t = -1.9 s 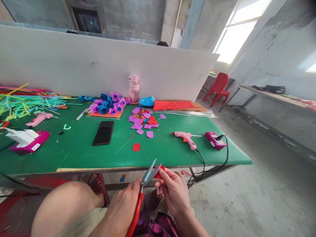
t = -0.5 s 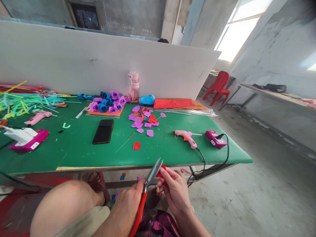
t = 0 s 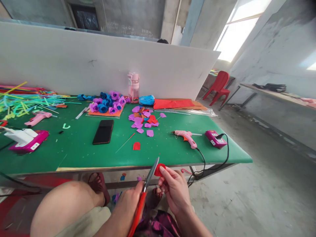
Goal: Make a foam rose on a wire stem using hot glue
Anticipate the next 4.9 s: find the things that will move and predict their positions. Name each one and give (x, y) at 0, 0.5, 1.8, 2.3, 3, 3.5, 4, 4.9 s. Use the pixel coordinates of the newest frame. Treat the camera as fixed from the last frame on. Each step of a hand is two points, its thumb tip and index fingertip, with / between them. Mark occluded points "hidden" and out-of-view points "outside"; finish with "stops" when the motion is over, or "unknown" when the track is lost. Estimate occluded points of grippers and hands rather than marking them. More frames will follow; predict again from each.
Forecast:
scissors with red and yellow handles: (144, 188) (132, 175) (146, 188) (146, 188) (139, 185) (134, 194) (136, 195) hidden
red foam petal: (159, 170) (152, 183) (164, 173) (164, 173) (160, 176) (159, 183) stops
left hand: (143, 196)/(146, 188) (143, 180)/(142, 167) (137, 194)/(147, 181) (141, 195)/(148, 183) (141, 191)/(145, 181) (127, 201)/(137, 196) (125, 200)/(135, 203) unknown
right hand: (161, 168)/(158, 169) (151, 179)/(152, 183) (165, 168)/(163, 169) (165, 168)/(163, 169) (161, 172)/(161, 174) (157, 179)/(155, 179) (158, 180)/(156, 180) (158, 181)/(156, 182)

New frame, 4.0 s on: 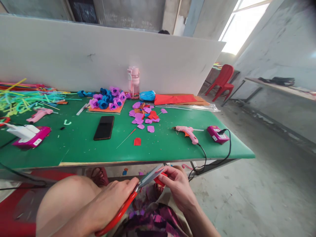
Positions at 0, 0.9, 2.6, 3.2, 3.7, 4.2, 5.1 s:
scissors with red and yellow handles: (137, 188) hidden hidden (138, 186) (137, 186) (133, 180) (127, 170)
red foam petal: (160, 178) (161, 179) (163, 170) (163, 171) (164, 171) (163, 172) (162, 168)
right hand: (158, 174)/(157, 175) (159, 175)/(157, 176) (162, 169)/(159, 168) (161, 172)/(159, 169) (161, 171)/(159, 169) (161, 172)/(159, 169) (163, 165)/(164, 166)

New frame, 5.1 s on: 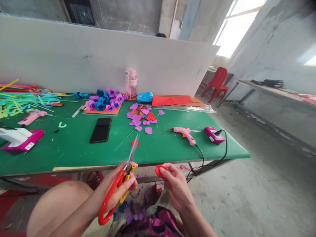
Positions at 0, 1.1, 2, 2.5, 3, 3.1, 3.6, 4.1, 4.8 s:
scissors with red and yellow handles: (125, 173) (108, 134) (109, 135) (112, 136) (114, 137) (114, 138) (114, 138) (113, 138) (117, 141)
red foam petal: (160, 170) (145, 133) (139, 129) stops
red foam petal: hidden hidden hidden hidden hidden hidden hidden (149, 112) (145, 129)
left hand: (135, 176)/(137, 169) (118, 133)/(115, 126) (120, 134)/(118, 128) (123, 136)/(121, 129) (124, 137)/(122, 131) (124, 137)/(122, 131) (123, 137)/(122, 131) (123, 138)/(123, 131) (126, 141)/(127, 134)
right hand: (161, 168)/(162, 169) (144, 131)/(147, 132) (138, 151)/(140, 156) (139, 139)/(137, 133) (141, 130)/(142, 131) (147, 123)/(148, 124) (153, 116)/(155, 115) (151, 114)/(152, 111) (145, 127)/(144, 127)

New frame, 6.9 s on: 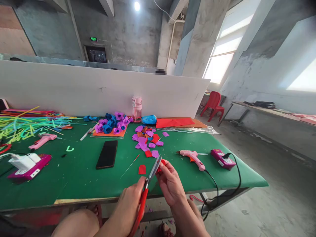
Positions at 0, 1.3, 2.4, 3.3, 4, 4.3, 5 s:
scissors with red and yellow handles: (146, 186) (134, 176) (137, 178) (148, 191) (150, 192) stops
red foam petal: (161, 165) (159, 173) (158, 180) (167, 174) (170, 175) stops
left hand: (142, 198)/(147, 192) (146, 178)/(143, 170) (152, 186)/(148, 170) (144, 204)/(150, 193) (142, 198)/(151, 189) (142, 199)/(151, 189) (145, 198)/(152, 189)
right hand: (161, 163)/(160, 163) (157, 175)/(157, 175) (156, 177)/(159, 180) (169, 169)/(167, 171) (170, 173)/(169, 175) stops

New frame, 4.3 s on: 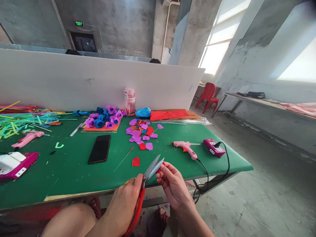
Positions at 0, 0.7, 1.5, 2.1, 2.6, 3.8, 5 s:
scissors with red and yellow handles: (143, 184) (144, 184) (144, 185) (124, 171) (123, 169) (82, 159) (66, 166)
red foam petal: (162, 166) (162, 166) (162, 165) (160, 162) (159, 134) hidden hidden
left hand: (135, 190)/(143, 181) (137, 189)/(144, 180) (137, 190)/(145, 183) (132, 171)/(131, 164) (128, 170)/(129, 162) (82, 166)/(80, 156) (119, 157)/(119, 158)
right hand: (162, 164)/(160, 166) (163, 164)/(161, 165) (162, 164)/(161, 164) (158, 159)/(158, 161) (160, 133)/(157, 135) (149, 177)/(154, 188) (156, 160)/(157, 167)

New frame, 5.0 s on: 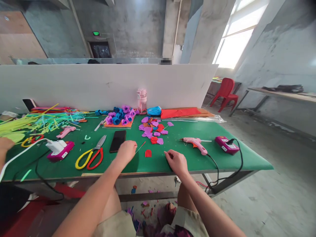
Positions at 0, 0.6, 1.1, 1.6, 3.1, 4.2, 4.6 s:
wire stem with red tip: (139, 149) (139, 147) (141, 141) (140, 141) (143, 145) (141, 141) (141, 142)
pink hot glue gun: (196, 144) (196, 144) (196, 144) (196, 144) (166, 134) (165, 139) (165, 140)
left hand: (134, 147)/(134, 149) (141, 146)/(143, 146) (147, 145)/(148, 141) (146, 146)/(147, 146) (146, 151)/(145, 153) stops
right hand: (166, 152)/(168, 159) (165, 153)/(168, 160) (165, 146)/(168, 150) (200, 145)/(204, 148) (165, 139)/(166, 141) (166, 145)/(165, 145) (165, 145)/(163, 144)

